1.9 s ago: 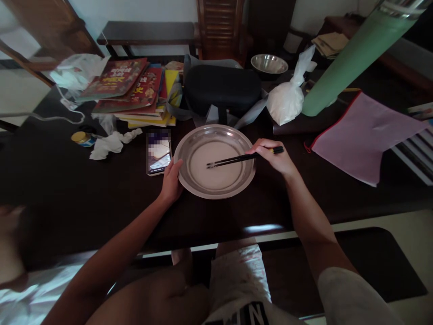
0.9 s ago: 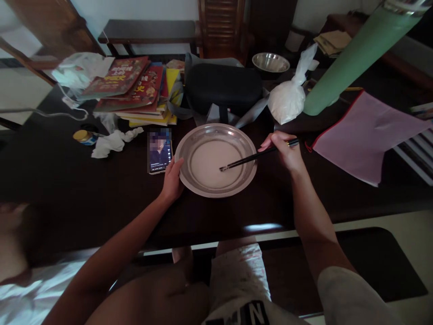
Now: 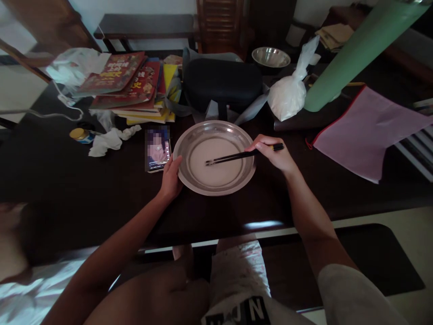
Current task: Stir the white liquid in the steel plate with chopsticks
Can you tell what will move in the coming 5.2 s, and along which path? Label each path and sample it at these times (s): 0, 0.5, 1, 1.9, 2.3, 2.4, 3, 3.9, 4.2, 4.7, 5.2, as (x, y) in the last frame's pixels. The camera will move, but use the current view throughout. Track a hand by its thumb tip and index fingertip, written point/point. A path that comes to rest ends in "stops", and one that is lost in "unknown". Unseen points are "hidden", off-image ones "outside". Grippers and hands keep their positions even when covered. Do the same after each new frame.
pair of black chopsticks: (244, 154) (253, 149) (257, 152) (244, 155) (244, 154) (251, 149) (248, 155) (250, 150) (245, 154) (254, 148) (260, 151)
right hand: (257, 144)/(251, 152) (263, 137)/(255, 146) (266, 134)/(257, 147) (257, 144)/(250, 152) (258, 143)/(251, 152) (262, 138)/(254, 147) (259, 141)/(252, 152) (260, 141)/(253, 148) (258, 145)/(251, 153) (264, 136)/(255, 146) (269, 132)/(258, 144)

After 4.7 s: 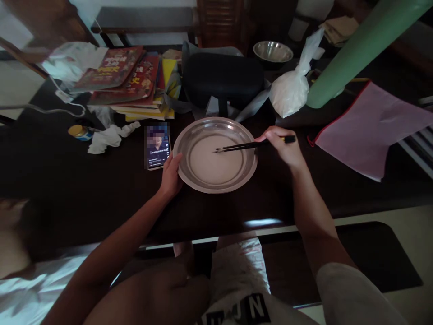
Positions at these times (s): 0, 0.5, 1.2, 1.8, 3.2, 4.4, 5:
pair of black chopsticks: (255, 144) (261, 148) (261, 147) (246, 152) (260, 149) (255, 152) (259, 144)
right hand: (265, 132)/(256, 143) (270, 128)/(259, 140) (267, 130)/(257, 141) (258, 139)/(251, 149) (269, 129)/(259, 142) (264, 134)/(255, 146) (269, 129)/(259, 140)

